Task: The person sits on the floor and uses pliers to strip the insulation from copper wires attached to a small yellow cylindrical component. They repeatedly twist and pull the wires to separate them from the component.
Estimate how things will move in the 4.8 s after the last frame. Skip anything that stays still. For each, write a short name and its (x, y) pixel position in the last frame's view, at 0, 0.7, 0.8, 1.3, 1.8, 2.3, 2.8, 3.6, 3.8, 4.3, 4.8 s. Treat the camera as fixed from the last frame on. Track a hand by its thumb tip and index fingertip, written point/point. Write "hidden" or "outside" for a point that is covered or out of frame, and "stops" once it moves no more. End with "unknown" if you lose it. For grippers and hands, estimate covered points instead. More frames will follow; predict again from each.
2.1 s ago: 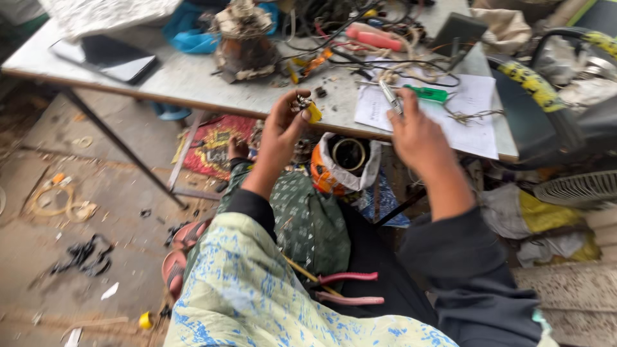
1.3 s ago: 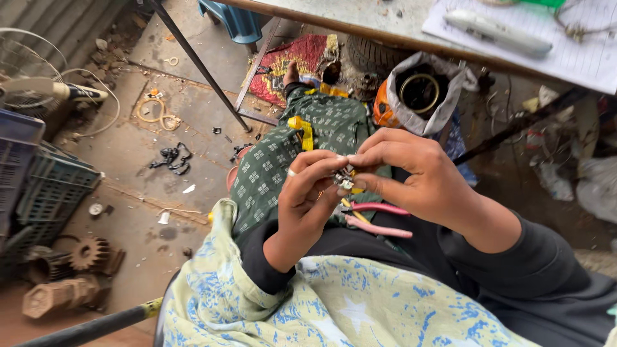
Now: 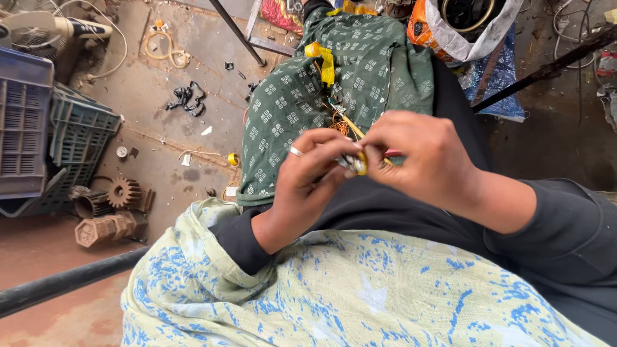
small yellow transformer coil: (354, 163) (352, 157) (358, 160) (362, 161) (359, 151) (353, 149) (341, 151) (338, 145) (339, 133) (338, 141) (341, 147)
left hand: (349, 172)/(353, 147) (343, 167)/(352, 143) (346, 170)/(356, 145) (349, 171)/(361, 154) (349, 162)/(357, 143) (350, 164)/(347, 112) (351, 167)/(351, 136) (345, 160)/(341, 121) (337, 143)/(329, 101) (346, 160)/(342, 130) (347, 163)/(353, 137)
right hand: (367, 150)/(366, 142) (370, 157)/(361, 142) (372, 158)/(363, 144) (372, 156)/(373, 145) (376, 145)/(372, 144) (367, 163)/(371, 155) (370, 157)/(369, 166) (354, 173)/(356, 146) (365, 151)/(368, 154) (368, 159)/(366, 160) (373, 169)/(375, 160)

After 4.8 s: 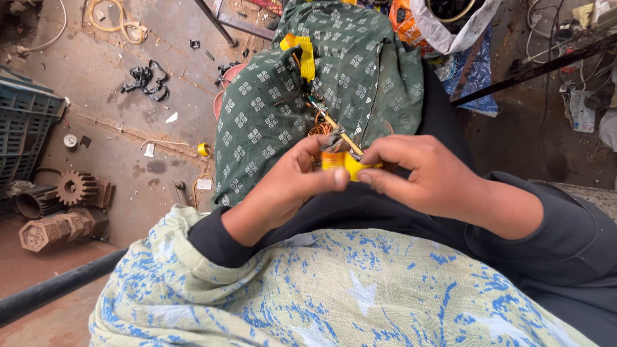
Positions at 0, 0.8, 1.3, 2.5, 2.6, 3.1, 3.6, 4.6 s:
small yellow transformer coil: (334, 154) (309, 139) (325, 151) (333, 161) (331, 163) (336, 144) (343, 160) (344, 164)
strip of yellow tape: (355, 167) (391, 162) hidden (359, 163) stops
left hand: (340, 173)/(346, 143) (293, 128)/(323, 126) (309, 143)/(338, 126) (336, 181)/(327, 148) (329, 177)/(331, 152) (323, 156)/(335, 138) (340, 177)/(347, 154) (342, 175)/(342, 163)
right hand: (367, 179)/(368, 169) (409, 157)/(382, 146) (368, 184)/(351, 168) (383, 158)/(375, 146) (395, 145)/(388, 136) (390, 131)/(395, 102) (356, 173)/(358, 161) (361, 168)/(356, 155)

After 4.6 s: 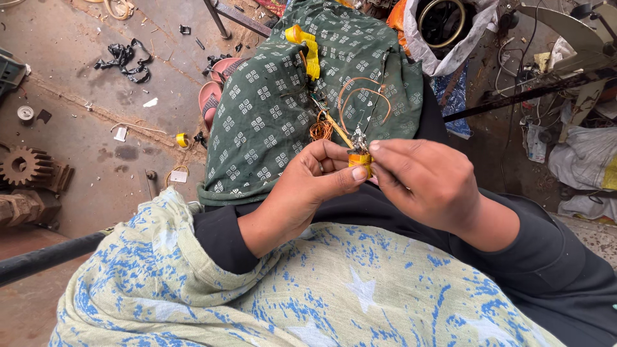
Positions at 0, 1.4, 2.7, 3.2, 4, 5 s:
small yellow transformer coil: (360, 160) (361, 159) (353, 155) (366, 167) (371, 159) (350, 153)
left hand: (357, 171)/(354, 160) (354, 174)/(354, 154) (344, 151)/(364, 148) (358, 164)/(378, 159) (368, 168)/(383, 154) (349, 164)/(357, 150)
right hand: (377, 165)/(378, 151) (373, 169)/(381, 156) (404, 150)/(403, 145) (420, 154)/(422, 148) (437, 178)/(442, 169) (477, 100)/(470, 105)

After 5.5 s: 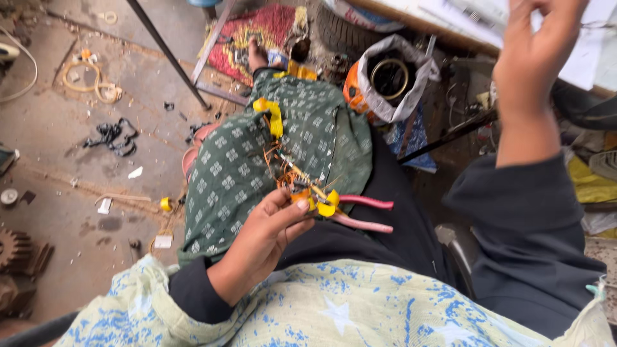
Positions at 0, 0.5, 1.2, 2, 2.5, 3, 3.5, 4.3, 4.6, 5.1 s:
small yellow transformer coil: (303, 198) (299, 191) (308, 207) (318, 227) (321, 223) (320, 222) (315, 213) (310, 205) (313, 205) (316, 210)
left hand: (301, 202)/(311, 192) (311, 202)/(320, 180) (314, 224)/(318, 183) (309, 230)/(333, 194) (313, 230)/(336, 202) (318, 233)/(334, 199) (318, 229)/(320, 207) (311, 218)/(309, 199) (299, 207)/(311, 205) (295, 202)/(318, 212)

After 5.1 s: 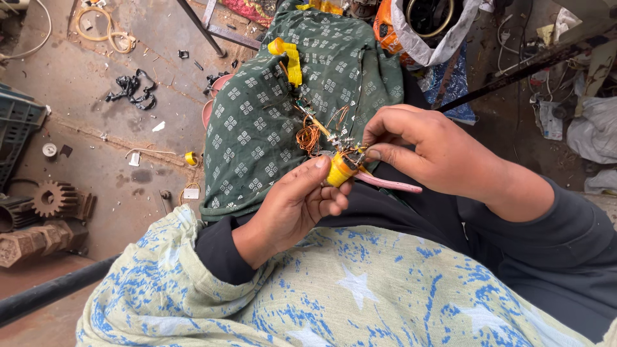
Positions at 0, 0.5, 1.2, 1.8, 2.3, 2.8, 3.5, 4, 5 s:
small yellow transformer coil: (342, 167) (341, 155) (322, 161) (315, 160) (325, 153) (322, 162) (331, 172) (349, 183) (311, 142)
left hand: (320, 158)/(345, 170) (318, 157)/(339, 155) (305, 146)/(329, 173) (298, 144)/(323, 182) (318, 159)/(328, 144) (305, 145)/(328, 176) (318, 161)/(325, 189) (345, 199)/(329, 171) (306, 146)/(306, 128)
right hand: (374, 153)/(370, 142) (372, 148)/(365, 140) (362, 142)/(361, 127) (369, 144)/(363, 113) (378, 142)/(369, 109) (371, 153)/(359, 125) (375, 167)/(358, 145) (367, 173)/(343, 165) (364, 185)/(360, 176)

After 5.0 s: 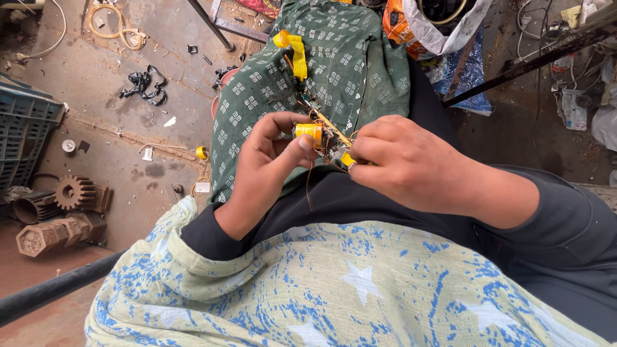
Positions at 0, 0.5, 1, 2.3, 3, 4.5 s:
small yellow transformer coil: (311, 136) (298, 130) (324, 152) (297, 125) (337, 168) (324, 177)
left hand: (306, 140)/(306, 122) (275, 119)/(300, 134) (312, 145)/(319, 137) (282, 124)/(294, 123) (325, 173)/(335, 142) (337, 175)/(337, 167)
right hand: (366, 178)/(361, 170) (379, 149)/(379, 142) (376, 135)/(356, 117) (364, 167)/(356, 147) (357, 171)/(341, 150) (355, 169)/(343, 155)

